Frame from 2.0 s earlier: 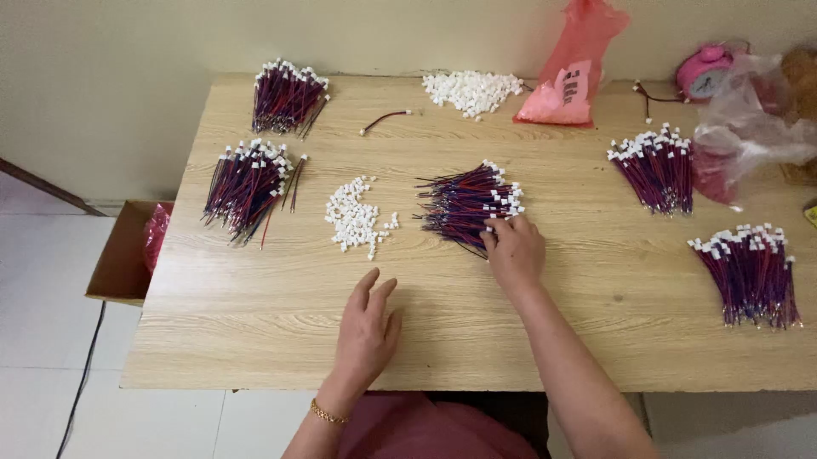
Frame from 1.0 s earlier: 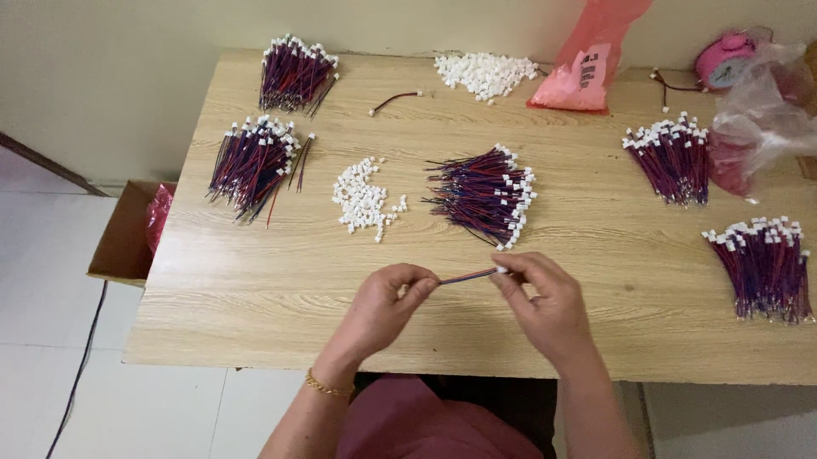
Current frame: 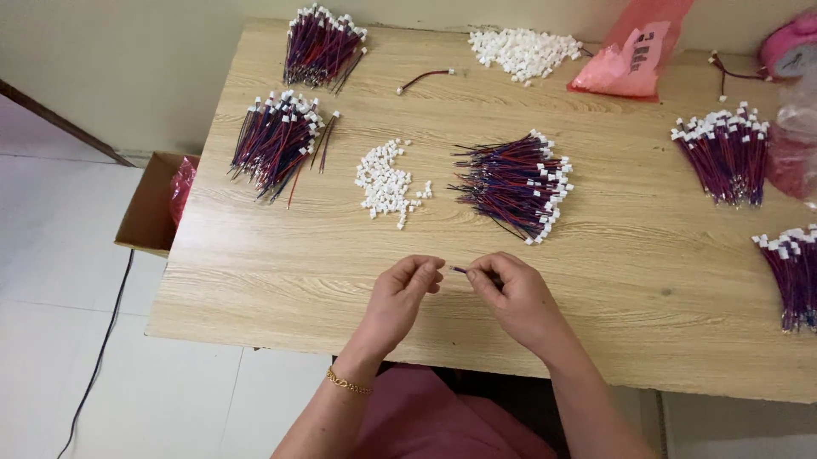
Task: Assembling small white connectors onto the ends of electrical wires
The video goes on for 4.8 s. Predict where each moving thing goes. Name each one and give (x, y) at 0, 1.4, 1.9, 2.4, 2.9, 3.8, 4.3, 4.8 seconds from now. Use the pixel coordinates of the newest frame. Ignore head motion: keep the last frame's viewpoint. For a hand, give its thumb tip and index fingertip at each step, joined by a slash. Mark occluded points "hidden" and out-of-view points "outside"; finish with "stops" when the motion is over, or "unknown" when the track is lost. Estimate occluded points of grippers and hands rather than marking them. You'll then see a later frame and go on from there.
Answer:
left hand: (430, 265)/(441, 263) (405, 226)/(397, 222) (431, 260)/(430, 252) (441, 273)/(447, 260) (442, 274)/(449, 264) stops

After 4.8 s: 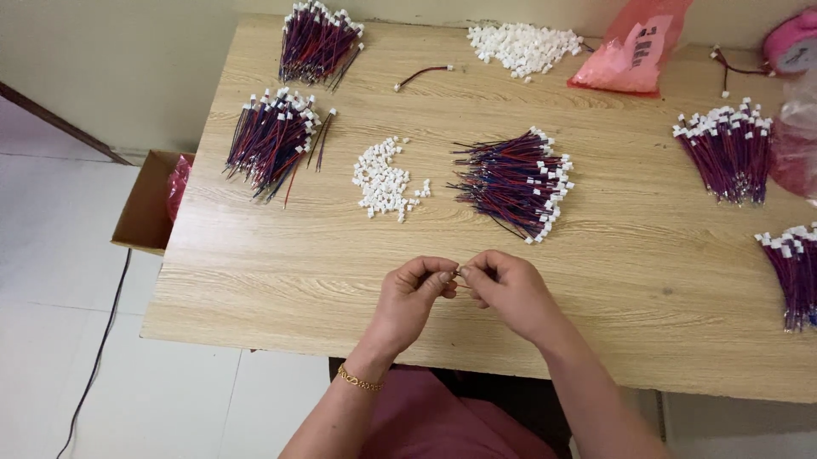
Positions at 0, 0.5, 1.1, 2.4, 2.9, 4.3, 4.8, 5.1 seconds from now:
red and blue wire with white plug: hidden hidden hidden hidden (508, 227) (486, 264) (459, 272) (465, 272)
left hand: (446, 274)/(452, 267) (441, 263)/(447, 254) (444, 266)/(448, 255) (446, 270)/(452, 263) (423, 274)/(427, 263) (442, 271)/(449, 275) (456, 280)/(457, 280) (429, 258)/(442, 260)
right hand: (466, 274)/(467, 278) (463, 263)/(458, 259) (462, 269)/(467, 274) (462, 265)/(466, 278) (520, 250)/(532, 238) (521, 268)/(529, 253) (465, 276)/(459, 271) (475, 273)/(470, 276)

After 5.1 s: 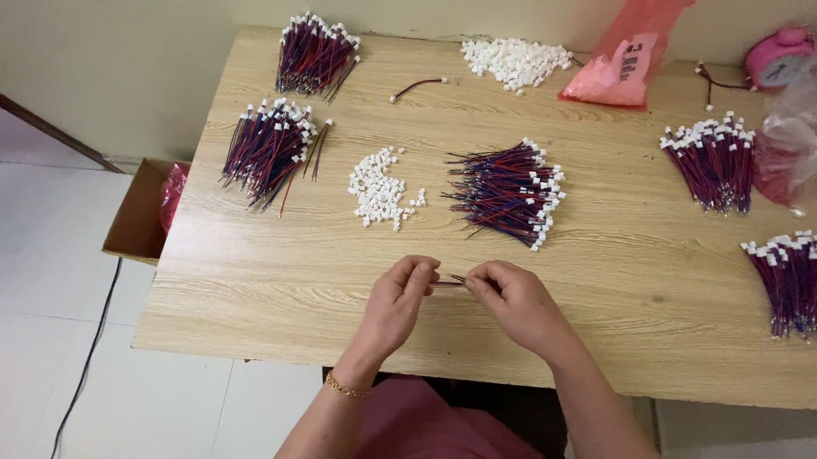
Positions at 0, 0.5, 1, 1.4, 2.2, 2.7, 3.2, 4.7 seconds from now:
red and blue wire with white plug: (461, 279) (459, 278) (458, 279) (457, 278) (451, 281) (451, 283) (445, 282) (440, 267)
left hand: (426, 265)/(439, 267) (449, 274)/(455, 271) (445, 273)/(451, 270) (446, 275)/(451, 275) (436, 278)/(440, 275) (434, 276)/(437, 275) (428, 276)/(434, 276) (395, 228)/(388, 226)
right hand: (472, 280)/(467, 283) (468, 280)/(464, 285) (464, 279)/(463, 290) (467, 280)/(463, 289) (455, 283)/(451, 279) (453, 280)/(453, 277) (452, 284)/(446, 279) (444, 271)/(444, 272)

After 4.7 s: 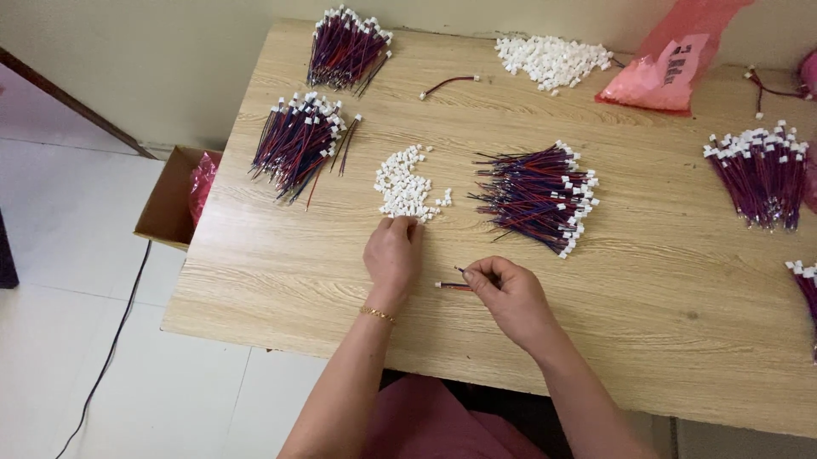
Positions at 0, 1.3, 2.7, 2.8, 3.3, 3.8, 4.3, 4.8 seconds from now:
red and blue wire with white plug: (463, 270) (465, 291) (467, 292) (468, 292) (470, 294) (475, 294) (469, 293) (466, 289)
left hand: (419, 228)/(412, 226) (457, 288)/(458, 287) (447, 290)/(451, 283) (448, 291)/(451, 284) (451, 296)/(455, 285) (457, 299)/(463, 289) (457, 294)/(463, 284) (449, 286)/(455, 276)
right hand: (468, 274)/(467, 275) (468, 296)/(470, 294) (471, 303)/(472, 303) (472, 301)/(473, 303) (472, 304)/(475, 306) (473, 308)/(479, 309) (474, 299)/(471, 299) (467, 303)/(469, 300)

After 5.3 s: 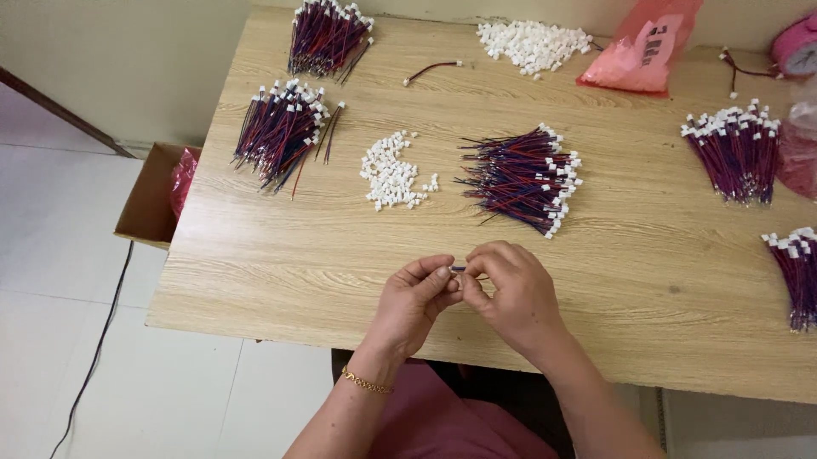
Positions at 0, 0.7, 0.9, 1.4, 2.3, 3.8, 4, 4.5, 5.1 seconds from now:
red and blue wire with white plug: (461, 269) (462, 270) (461, 270) (459, 259) (481, 263) hidden hidden hidden hidden
left hand: (447, 271)/(451, 261) (450, 275)/(455, 267) (451, 275)/(457, 265) (452, 262)/(457, 252) (437, 261)/(441, 250) (460, 263)/(462, 266) (461, 267)/(464, 268) (456, 262)/(460, 261) (453, 251)/(453, 250)
right hand: (464, 273)/(471, 277) (468, 272)/(473, 279) (466, 271)/(472, 275) (464, 260)/(470, 265) (543, 189)/(542, 180) (471, 262)/(468, 256) (473, 267)/(468, 263) (477, 265)/(471, 267) (468, 252)/(466, 252)

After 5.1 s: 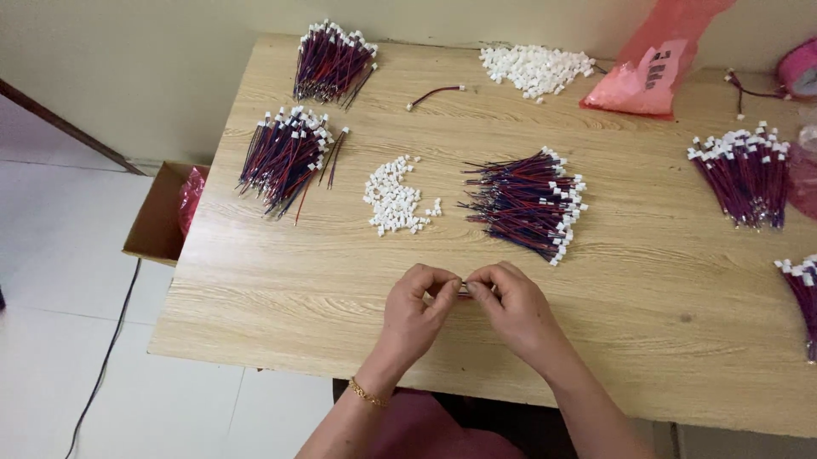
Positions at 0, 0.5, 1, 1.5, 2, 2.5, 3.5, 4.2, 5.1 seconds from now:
red and blue wire with white plug: (465, 283) (484, 269) (476, 270) (468, 293) (464, 294) (466, 296) (458, 289) stops
left hand: (454, 281)/(455, 280) (440, 211)/(441, 209) (444, 247)/(443, 243) (447, 283)/(455, 275) (444, 287)/(452, 279) (448, 288)/(455, 282) (443, 279)/(450, 273) stops
right hand: (470, 282)/(468, 282) (487, 273)/(484, 272) (482, 278)/(482, 278) (470, 297)/(474, 298) (470, 300)/(473, 301) (469, 301)/(474, 302) (467, 298)/(462, 298) (471, 295)/(476, 300) (463, 292)/(466, 289)

